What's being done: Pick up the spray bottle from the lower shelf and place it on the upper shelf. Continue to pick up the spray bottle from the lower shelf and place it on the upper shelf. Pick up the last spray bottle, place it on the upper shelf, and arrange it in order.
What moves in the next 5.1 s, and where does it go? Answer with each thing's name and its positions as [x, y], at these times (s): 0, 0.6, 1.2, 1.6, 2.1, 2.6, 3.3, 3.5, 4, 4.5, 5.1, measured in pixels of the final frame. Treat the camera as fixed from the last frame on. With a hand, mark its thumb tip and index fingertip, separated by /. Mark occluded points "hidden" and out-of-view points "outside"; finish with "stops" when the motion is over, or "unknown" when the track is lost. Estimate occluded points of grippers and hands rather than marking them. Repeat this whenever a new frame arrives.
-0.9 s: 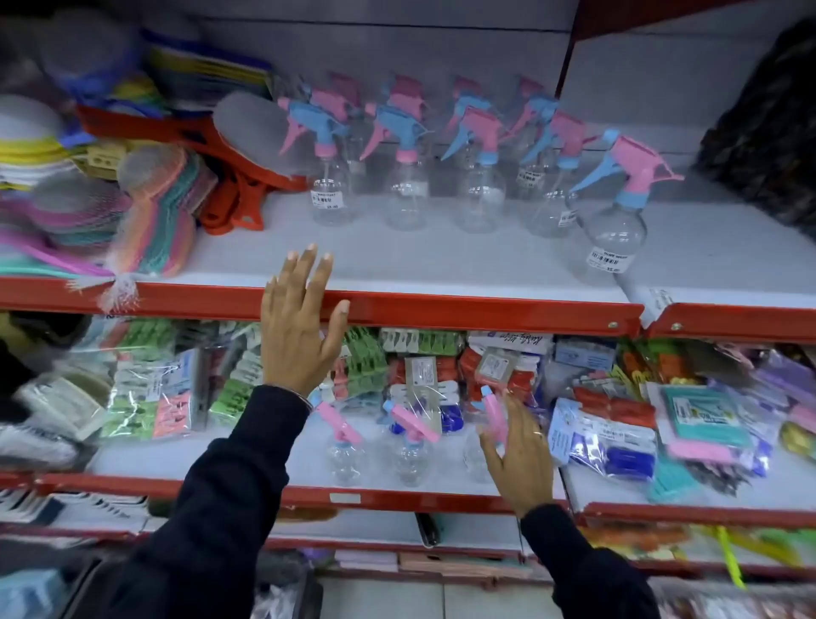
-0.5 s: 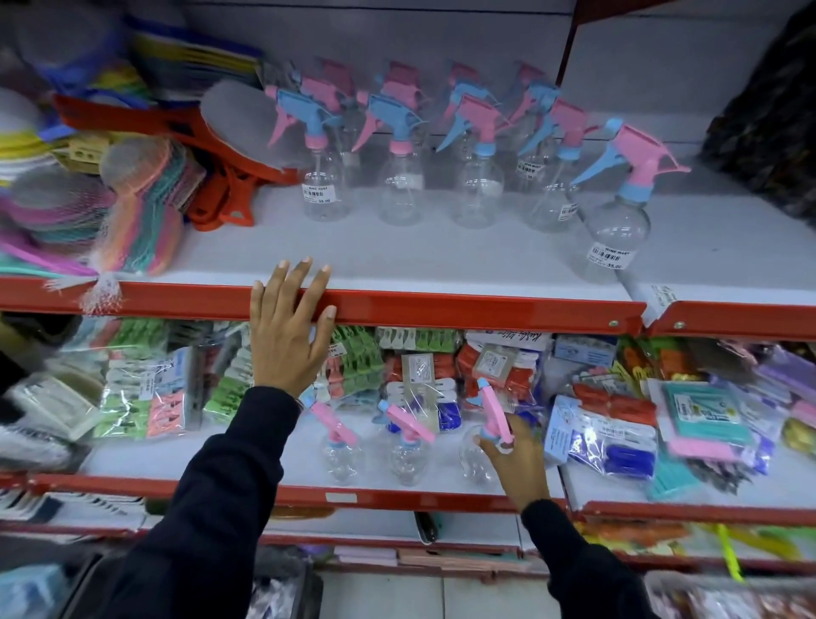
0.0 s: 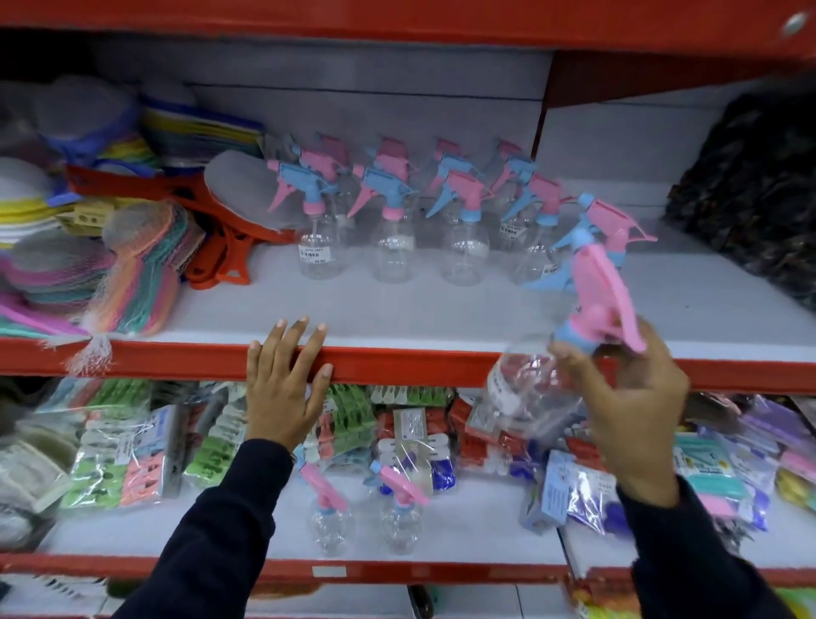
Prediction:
clear spray bottle with pink head: [558, 351] [471, 266] stops
clear spray bottle with pink head: [402, 510] [402, 510] [402, 510] [402, 510] [398, 497] [411, 321] [375, 266] [374, 262] [355, 262] stops
clear spray bottle with pink head: [328, 513] [328, 513] [328, 513] [328, 513] [328, 513] [328, 513] [328, 513] [328, 513] [328, 513] [331, 506] [288, 327]
left hand: [325, 356]/[318, 322] [325, 353]/[318, 322] [324, 355]/[317, 321] [262, 352]/[250, 316] [262, 350]/[253, 315] [261, 349]/[252, 314] [261, 350]/[254, 315] [261, 350]/[255, 316] [227, 350]/[220, 314] [211, 349]/[208, 313] [210, 347]/[210, 313]
right hand: [566, 351]/[588, 319] [461, 255]/[481, 242] [476, 261]/[486, 240] [422, 441]/[421, 421] [393, 505]/[406, 487] [408, 316]/[426, 280] [365, 251]/[390, 253] [370, 252]/[385, 246] [327, 404]/[332, 387] [321, 513]/[330, 493] [266, 328]/[297, 294]

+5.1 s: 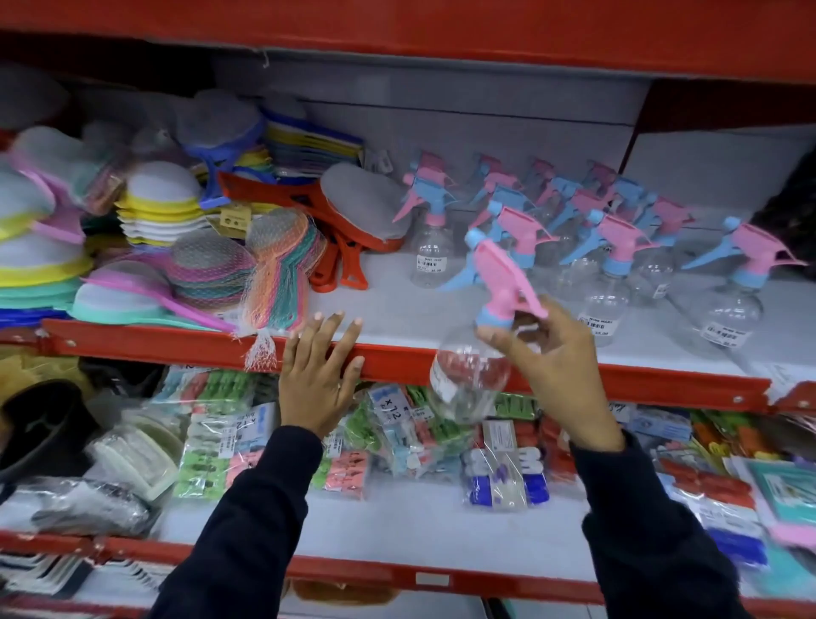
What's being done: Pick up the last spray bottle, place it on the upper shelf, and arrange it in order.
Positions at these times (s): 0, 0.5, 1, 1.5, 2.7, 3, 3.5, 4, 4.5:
clear spray bottle with pink head: [520, 262] [520, 262] [520, 262] [520, 262] [521, 279] stops
clear spray bottle with pink head: [485, 332] [427, 268] stops
clear spray bottle with pink head: [741, 291] [741, 291] [741, 291] [741, 291] [741, 291] [741, 291] [741, 291] [740, 294] [708, 293]
left hand: [356, 348]/[351, 316] [356, 349]/[352, 318] [361, 355]/[354, 323] [406, 311]/[394, 270] [517, 330]/[484, 282] [594, 313]/[578, 272] [620, 333]/[573, 286] [752, 333]/[708, 283] [717, 340]/[672, 293]
right hand: [479, 331]/[491, 300] [414, 259]/[435, 250] [428, 259]/[448, 241] [454, 281]/[450, 302] [564, 282]/[535, 306] [678, 288]/[658, 273] [688, 284]/[640, 300] [807, 301]/[759, 306] outside/[743, 310]

